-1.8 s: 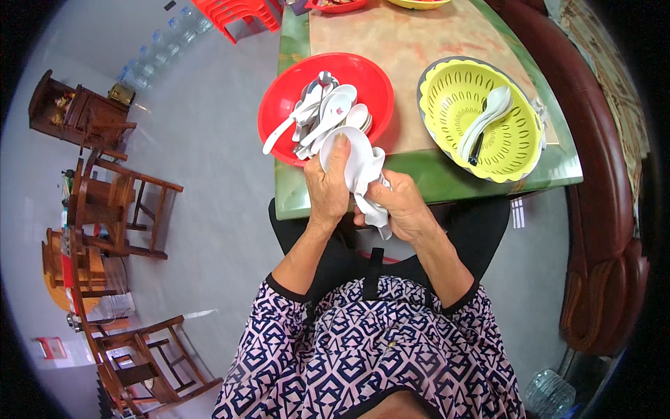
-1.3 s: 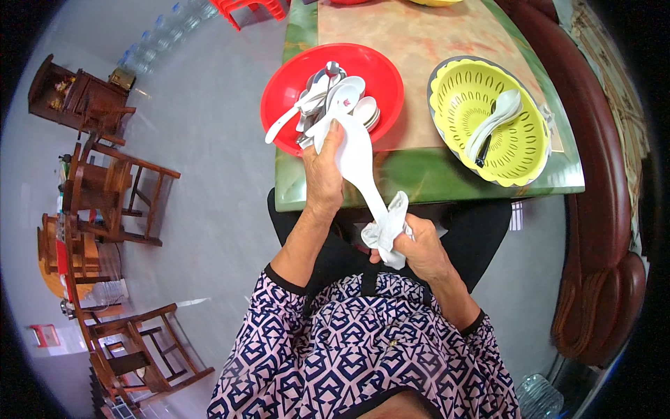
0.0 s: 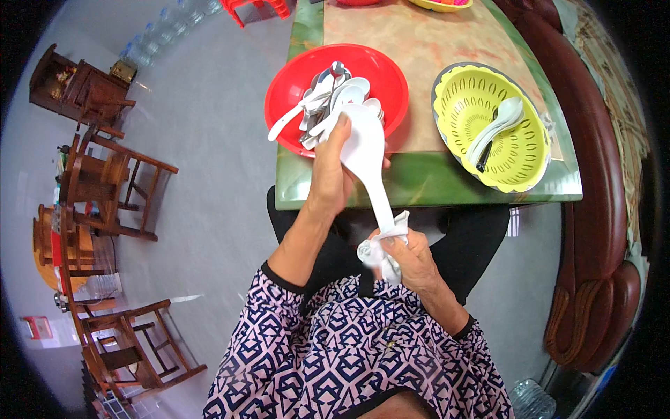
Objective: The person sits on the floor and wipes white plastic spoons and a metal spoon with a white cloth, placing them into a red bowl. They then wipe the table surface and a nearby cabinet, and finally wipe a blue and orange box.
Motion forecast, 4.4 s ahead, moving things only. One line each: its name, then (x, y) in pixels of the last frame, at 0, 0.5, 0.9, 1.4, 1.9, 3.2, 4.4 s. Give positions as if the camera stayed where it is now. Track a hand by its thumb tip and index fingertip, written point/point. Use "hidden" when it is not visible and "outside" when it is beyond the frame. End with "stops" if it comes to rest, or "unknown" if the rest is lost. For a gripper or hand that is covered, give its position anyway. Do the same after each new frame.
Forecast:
white plastic rice paddle: (370, 168) (364, 125) (395, 154) (399, 190) (399, 172) (407, 161) (382, 171)
white wiping cloth: (382, 249) (418, 215) (385, 196) (411, 141) (376, 201) (378, 189) (411, 134)
left hand: (348, 118)/(373, 119) (364, 164)/(380, 170) (376, 197)/(388, 188) (383, 220)/(396, 210) (374, 212)/(389, 205) (367, 204)/(368, 184) (368, 198)/(363, 182)
right hand: (385, 238)/(370, 241) (422, 215)/(407, 205) (397, 198)/(382, 176) (420, 149)/(427, 127) (390, 216)/(379, 197) (383, 209)/(377, 186) (409, 149)/(417, 124)

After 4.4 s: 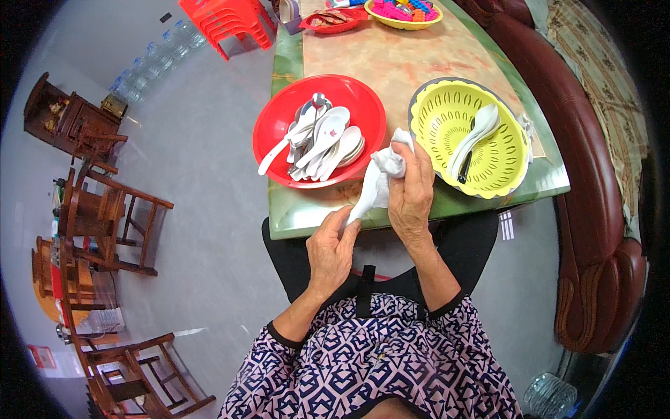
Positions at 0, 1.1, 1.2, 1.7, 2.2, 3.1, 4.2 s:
white plastic rice paddle: (368, 195) (335, 161) (342, 163) (341, 164) (333, 168) (317, 167) (293, 123)
white wiping cloth: (392, 157) (398, 214) (386, 185) (361, 189) (357, 203) (355, 250) (401, 202)
left hand: (357, 221)/(351, 207) (334, 188)/(342, 175) (342, 191)/(346, 178) (335, 184)/(350, 173) (323, 167)/(354, 166) (299, 151)/(334, 154) (287, 150)/(283, 142)
right hand: (391, 172)/(396, 146) (402, 214)/(398, 194) (392, 185)/(389, 162) (356, 204)/(361, 179) (344, 215)/(354, 194) (344, 251)/(342, 236) (396, 204)/(403, 187)

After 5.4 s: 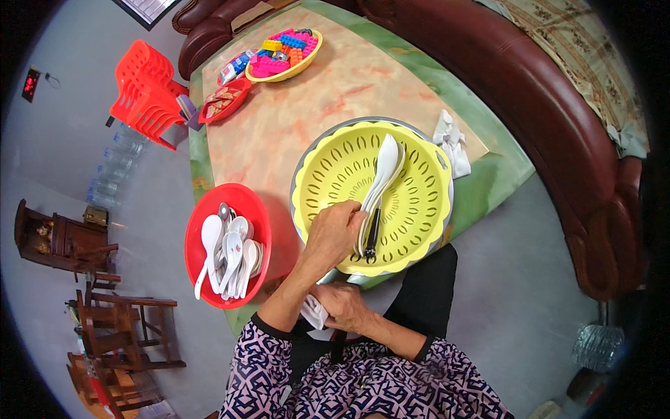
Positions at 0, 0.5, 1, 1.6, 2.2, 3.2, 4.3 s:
white plastic ladle: (379, 180) (335, 164) (286, 310) (304, 306) (302, 306) (303, 302) (306, 308)
white wiping cloth: (313, 311) (312, 310) (354, 313) (306, 298) (305, 288) (309, 310) (310, 303)
left hand: (363, 215)/(357, 211) (335, 203)/(332, 200) (293, 337)/(305, 336) (313, 327)/(325, 329) (311, 325)/(324, 327) (313, 325)/(324, 330) (311, 323)/(326, 322)
right hand: (317, 313)/(307, 287) (319, 312)/(310, 292) (356, 312)/(343, 296) (319, 301)/(303, 288) (320, 298)/(304, 293) (321, 311)/(309, 303) (319, 305)/(311, 297)

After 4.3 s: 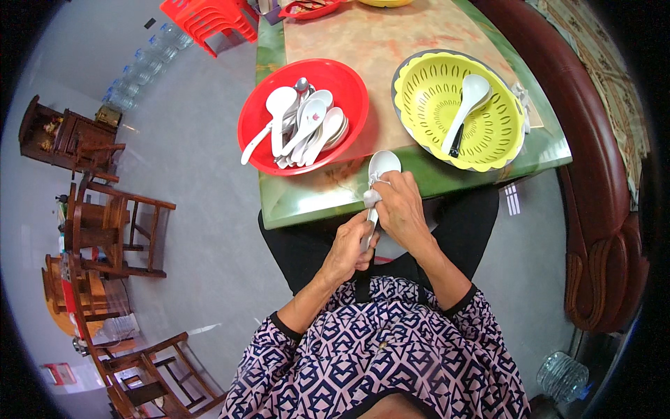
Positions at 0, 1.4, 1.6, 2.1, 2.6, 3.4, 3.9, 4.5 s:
white plastic ladle: (377, 194) (359, 167) (351, 158) (321, 159) (342, 163) (342, 179) (370, 215) (366, 194)
white wiping cloth: (373, 196) (387, 222) (370, 203) (375, 235) (373, 193) (384, 249) (370, 166) (374, 154)
left hand: (369, 218)/(382, 222) (346, 138)/(366, 137) (348, 140)/(361, 141) (308, 133)/(317, 128) (330, 144)/(348, 149) (336, 147)/(345, 166) (380, 187)/(389, 190) (362, 182)/(377, 187)
right hand: (381, 200)/(376, 189) (383, 231)/(384, 212) (369, 215)/(364, 189) (371, 244)/(365, 224) (367, 194)/(373, 176) (379, 247)/(381, 226) (370, 173)/(364, 150) (378, 169)/(377, 142)

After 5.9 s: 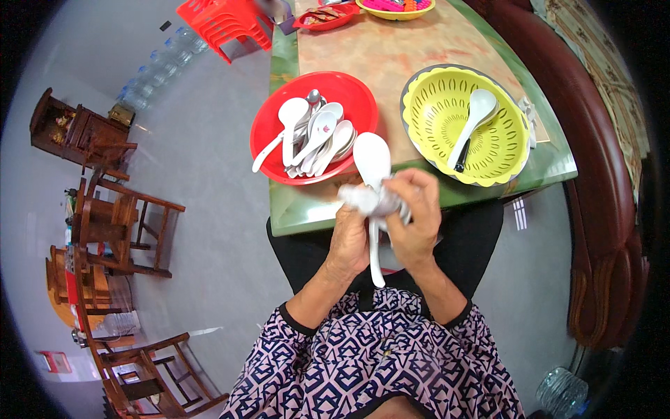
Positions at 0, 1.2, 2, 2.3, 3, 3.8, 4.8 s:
white plastic ladle: (374, 199) (342, 176) (364, 198) (366, 200) (376, 210) (358, 179) (290, 173)
white wiping cloth: (372, 200) (354, 216) (375, 184) (379, 193) (388, 173) (359, 193) (376, 215)
left hand: (366, 193)/(377, 180) (327, 175)/(341, 166) (351, 189)/(365, 173) (359, 200)/(375, 187) (371, 214)/(386, 201) (351, 186)/(363, 172) (280, 156)/(290, 154)
right hand: (389, 208)/(389, 180) (359, 234)/(349, 202) (377, 192)/(369, 168) (383, 205)/(374, 182) (395, 182)/(395, 159) (358, 198)/(359, 175) (393, 229)/(383, 208)

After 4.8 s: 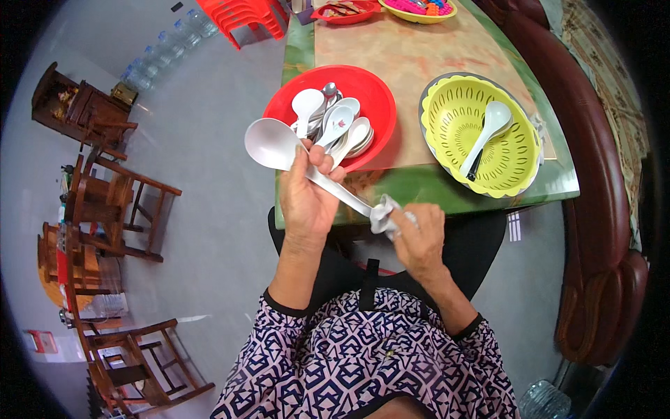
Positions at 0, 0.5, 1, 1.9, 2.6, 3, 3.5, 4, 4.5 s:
white plastic ladle: (304, 166) (329, 164) (333, 112) (329, 103) stops
white plastic ladle: (488, 132) (488, 132) (488, 132) (488, 132) (488, 132) (488, 132) (487, 126) (485, 127) (377, 161)
white wiping cloth: (386, 216) (387, 172) (387, 172) (387, 172) (387, 172) (387, 172) (387, 172) (387, 172) (404, 183)
left hand: (296, 147)/(307, 146) (324, 149)/(337, 145) (356, 194)/(357, 189) (368, 214)/(365, 208) (431, 178)/(434, 169) (460, 161)/(459, 152) (480, 151)/(464, 148) (467, 156)/(460, 162) (370, 200)/(370, 200)
right hand: (402, 231)/(395, 210) (373, 227)/(369, 212) (371, 162)/(368, 168) (328, 153)/(333, 147) (461, 164)/(478, 164) (461, 166)/(472, 175) (472, 171)/(481, 176) (475, 174)/(483, 172) (406, 206)/(411, 184)

